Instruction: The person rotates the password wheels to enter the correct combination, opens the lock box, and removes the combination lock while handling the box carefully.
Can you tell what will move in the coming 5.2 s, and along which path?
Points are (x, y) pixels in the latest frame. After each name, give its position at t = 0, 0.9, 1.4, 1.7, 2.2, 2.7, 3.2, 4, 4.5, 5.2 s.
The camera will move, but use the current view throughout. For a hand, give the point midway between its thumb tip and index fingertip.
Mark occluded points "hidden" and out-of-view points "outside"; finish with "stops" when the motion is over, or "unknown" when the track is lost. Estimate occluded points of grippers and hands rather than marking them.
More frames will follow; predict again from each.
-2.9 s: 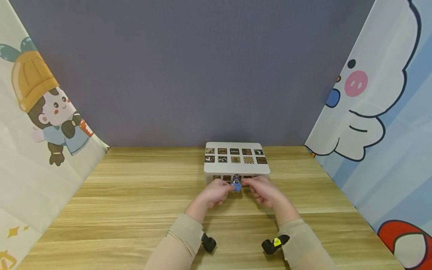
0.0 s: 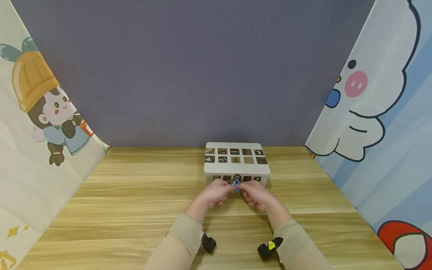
right hand: (239, 191) (240, 192) (242, 186) (244, 184) (246, 183) (244, 186) (239, 189) stops

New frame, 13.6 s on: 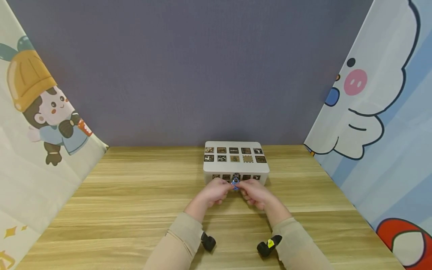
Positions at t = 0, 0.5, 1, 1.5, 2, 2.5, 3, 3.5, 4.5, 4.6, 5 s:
right hand: (238, 190) (238, 189) (238, 190) (239, 188) (242, 182) (246, 184) (241, 188) stops

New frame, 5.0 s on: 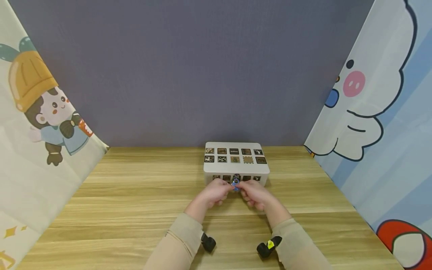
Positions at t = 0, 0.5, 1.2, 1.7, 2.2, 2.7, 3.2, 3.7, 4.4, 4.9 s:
right hand: (238, 190) (239, 190) (238, 190) (242, 186) (247, 183) (249, 186) (241, 189) stops

